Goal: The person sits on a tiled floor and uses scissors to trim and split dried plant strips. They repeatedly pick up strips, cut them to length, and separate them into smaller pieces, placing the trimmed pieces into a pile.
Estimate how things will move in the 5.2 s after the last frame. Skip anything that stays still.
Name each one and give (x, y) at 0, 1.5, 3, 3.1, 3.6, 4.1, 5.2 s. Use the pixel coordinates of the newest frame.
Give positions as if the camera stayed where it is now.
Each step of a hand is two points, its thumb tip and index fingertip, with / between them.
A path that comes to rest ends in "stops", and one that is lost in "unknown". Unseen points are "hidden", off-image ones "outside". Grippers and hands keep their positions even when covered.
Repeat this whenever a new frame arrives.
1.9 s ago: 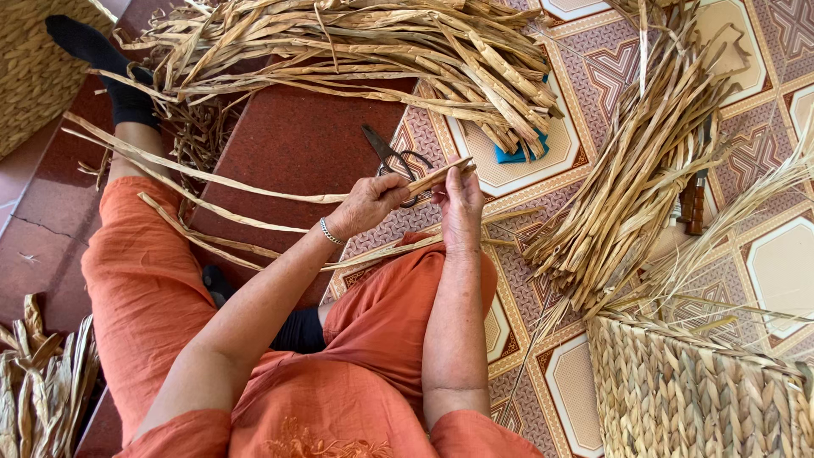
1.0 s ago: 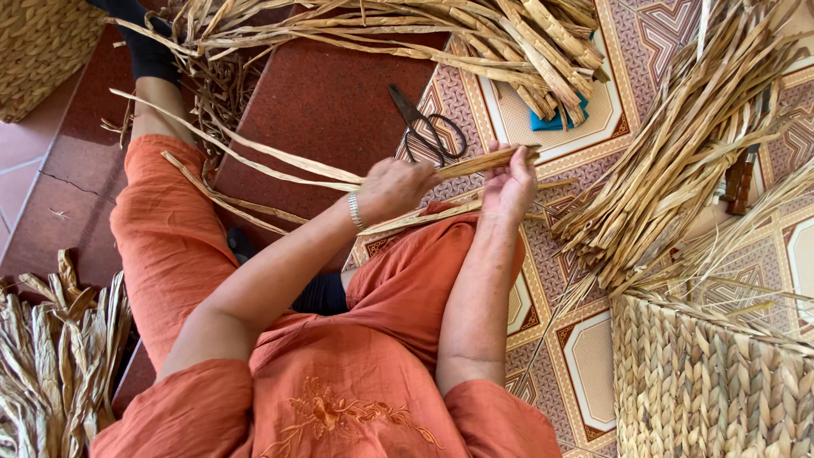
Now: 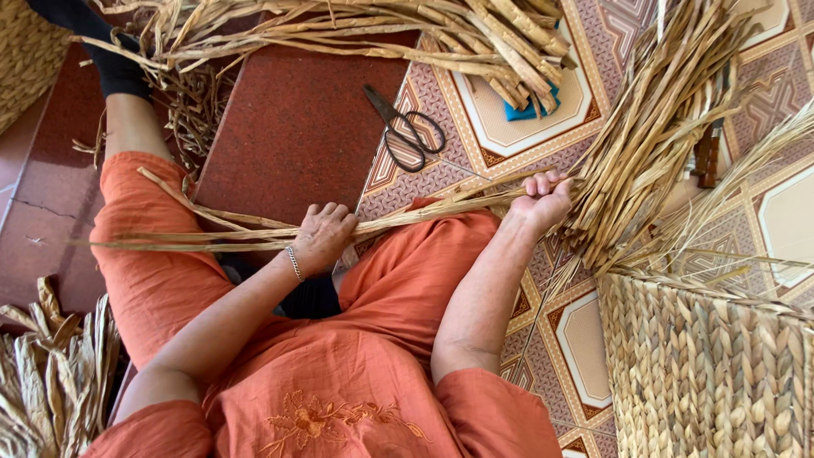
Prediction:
small bunch of long dried strips: (337, 232) (283, 160) (282, 219) (288, 210) (276, 188) (286, 214) (342, 177)
left hand: (352, 239)/(350, 227) (398, 168)/(392, 133) (245, 225)/(250, 224) (247, 215)/(249, 209) (356, 167)/(350, 138) (440, 144)/(421, 147) (191, 192)/(192, 182)
right hand: (579, 179)/(565, 175) (457, 125)/(449, 112) (490, 138)/(478, 136) (488, 124)/(477, 137) (467, 105)/(461, 116) (451, 116)/(433, 120) (544, 133)/(529, 135)

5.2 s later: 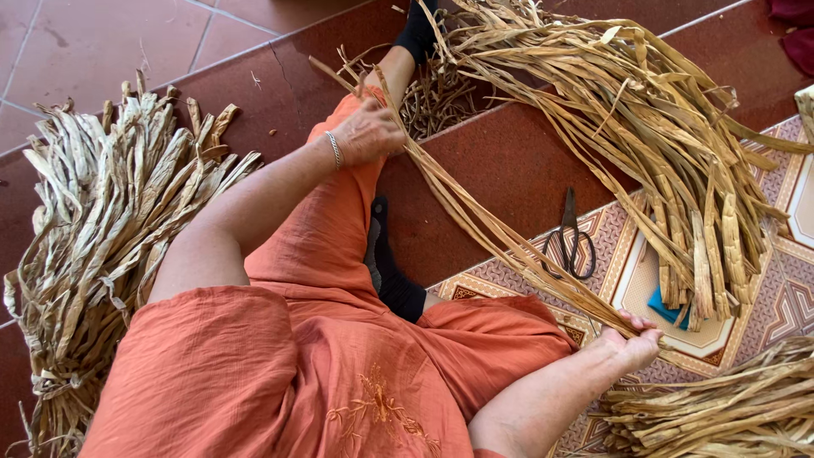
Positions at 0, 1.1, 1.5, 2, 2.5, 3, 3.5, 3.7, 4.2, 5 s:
small bunch of long dried strips: (490, 229) (443, 191) (453, 173) (683, 177) outside outside (742, 410) (774, 399) hidden hidden
large pile of golden dried strips: (623, 121) (623, 121) (623, 121) (623, 121) (623, 121) (623, 121) (623, 121) (623, 121) (623, 121) (603, 142)
left hand: (387, 146)/(394, 141) (465, 210)/(464, 200) (472, 199)/(479, 195) (463, 168)/(499, 136) (429, 198)/(453, 174) (422, 195)/(440, 177) (430, 195)/(446, 179) (434, 196)/(453, 179) (440, 198)/(458, 180) (488, 152)/(479, 158)
right hand: (663, 337)/(652, 329) (655, 318)/(673, 353) (504, 267)/(539, 227) (682, 323)/(693, 300) outside outside/(755, 455) (706, 394)/(739, 419) (726, 378)/(761, 393) (642, 192)/(751, 155) (566, 227)/(566, 208)

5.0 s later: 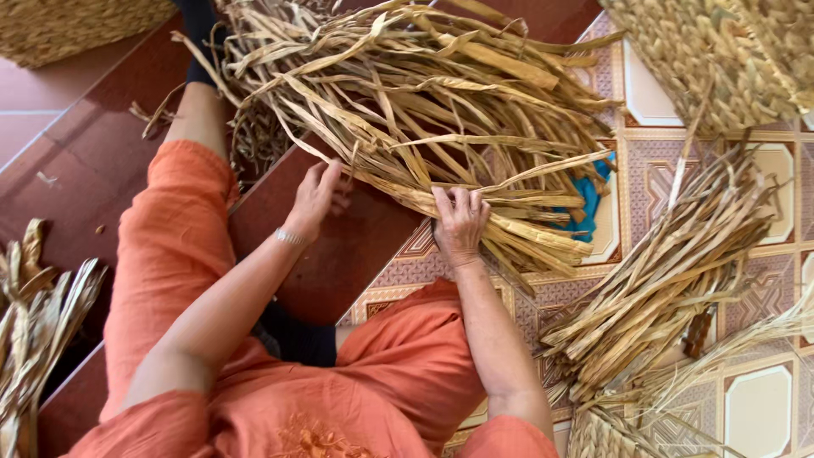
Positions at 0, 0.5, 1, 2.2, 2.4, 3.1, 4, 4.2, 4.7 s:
black metal scissors: (448, 218) (448, 218) (448, 218) (448, 218) (448, 218) (436, 220) (329, 233) (335, 230) (337, 238)
long bent dried strip: (490, 187) (410, 143) (416, 161) (253, 306) (243, 339) (195, 328) (214, 329) (215, 329) (222, 329)
short thin dried strip tip: hidden hidden hidden hidden hidden (322, 171) (332, 179) (335, 186) (344, 191)
left hand: (335, 163)/(334, 169) (344, 157)/(350, 160) (362, 200)/(366, 207) (155, 205)/(172, 203) (205, 237)/(216, 233) (202, 255)/(212, 250) (208, 258)/(215, 250) stops
right hand: (444, 202)/(435, 186) (463, 145)/(455, 146) (505, 180)/(493, 174) (407, 271)/(416, 254) (434, 241)/(441, 228) (443, 236)/(451, 214) (332, 237)/(317, 226) (327, 237)/(321, 224) (334, 250)/(317, 225)

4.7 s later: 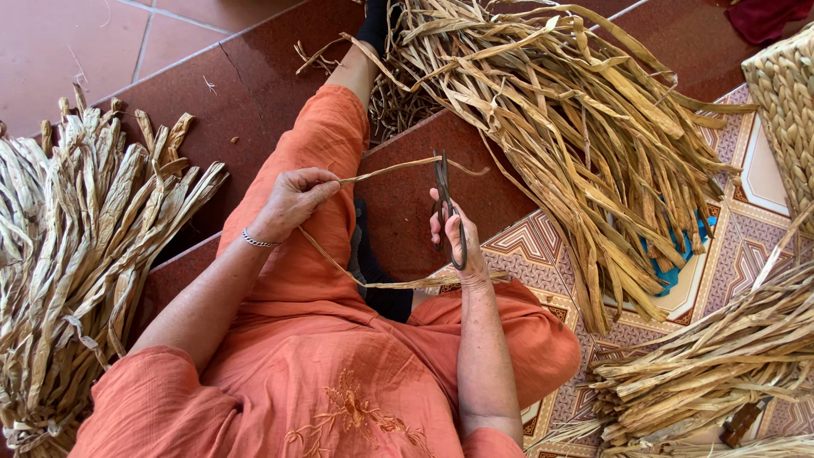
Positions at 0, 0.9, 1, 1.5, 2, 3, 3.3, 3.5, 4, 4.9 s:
black metal scissors: (448, 209) (478, 220) (474, 215) (464, 207) (472, 220) stops
long bent dried strip: (324, 254) (332, 246) (347, 247) stops
long tapered dried strip: hidden hidden hidden hidden (496, 127) (446, 210) (419, 210) (410, 213) (409, 224) (451, 257)
short thin dried strip tip: (468, 169) (438, 142) stops
left hand: (335, 186)/(340, 184) (274, 139)/(244, 114) (270, 128)/(267, 105) (454, 108)/(461, 78) (500, 134)/(509, 130) (454, 201)/(472, 167) (512, 221)/(515, 217) (511, 228)/(513, 225) (531, 249)/(528, 241) (451, 264)/(435, 257)
right hand: (455, 215)/(434, 191) (472, 237)/(482, 207) (475, 235)/(484, 205) (464, 236)/(473, 205) (465, 230)/(476, 201) (555, 224)/(562, 216) (566, 233)/(569, 224) (565, 230)/(563, 235) (574, 233)/(554, 233) (649, 304)/(632, 296)

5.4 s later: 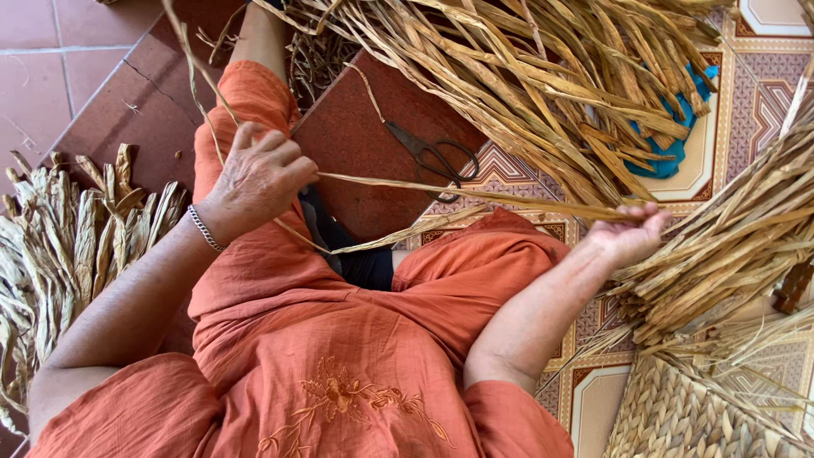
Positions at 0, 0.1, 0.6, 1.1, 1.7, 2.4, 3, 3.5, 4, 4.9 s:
black metal scissors: (430, 156) (430, 156) (430, 156) (424, 157) (384, 158) (384, 158) (410, 141) stops
long tapered dried strip: (369, 182) (369, 175) (364, 203) (342, 225) (337, 232) (331, 211) (327, 198) (313, 193) stops
long thin-tipped dried strip: hidden hidden hidden hidden hidden hidden hidden (426, 77) (401, 118) (340, 124)
left hand: (302, 170)/(304, 173) (275, 147)/(282, 152) (290, 134)/(306, 111) (313, 161)/(324, 124) (319, 183)/(345, 149) (271, 165)/(278, 126) (194, 146)/(170, 100) (342, 158)/(344, 152) (404, 123)/(405, 123) (257, 105)/(254, 88)
right hand: (674, 220)/(655, 217) (688, 228)/(664, 225) (515, 146)/(512, 145) (448, 179)/(446, 150) (378, 162)/(379, 134) (374, 159)/(391, 141) (423, 164)/(420, 141) (473, 121)/(478, 120) (474, 164)/(480, 157) (545, 147)/(531, 139)

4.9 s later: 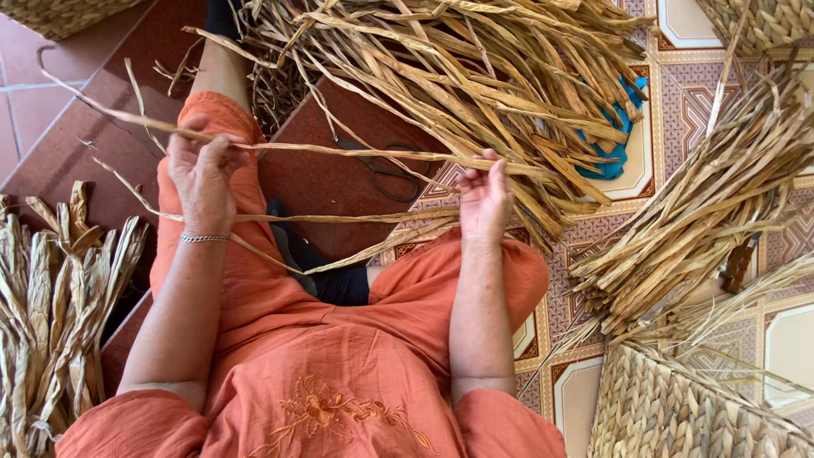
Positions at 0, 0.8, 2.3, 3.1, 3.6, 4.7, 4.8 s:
black metal scissors: (378, 164) (378, 164) (378, 164) (376, 158) (367, 166) (347, 161) (361, 160)
long thin-tipped dried strip: (305, 149) (317, 174) (348, 218) (349, 179) (338, 200) (328, 201) (327, 202)
left hand: (220, 135)/(216, 119) (446, 176)/(442, 169) (338, 194)/(339, 192) (310, 158)/(279, 140) (305, 159)/(292, 138) (290, 166)/(257, 138) (286, 169)/(256, 137)
right hand: (502, 158)/(488, 152) (523, 163)/(513, 154) (562, 174)/(563, 174) (407, 173)/(400, 151) (371, 183)/(386, 156) (349, 178)/(358, 153) (375, 179)/(371, 147)

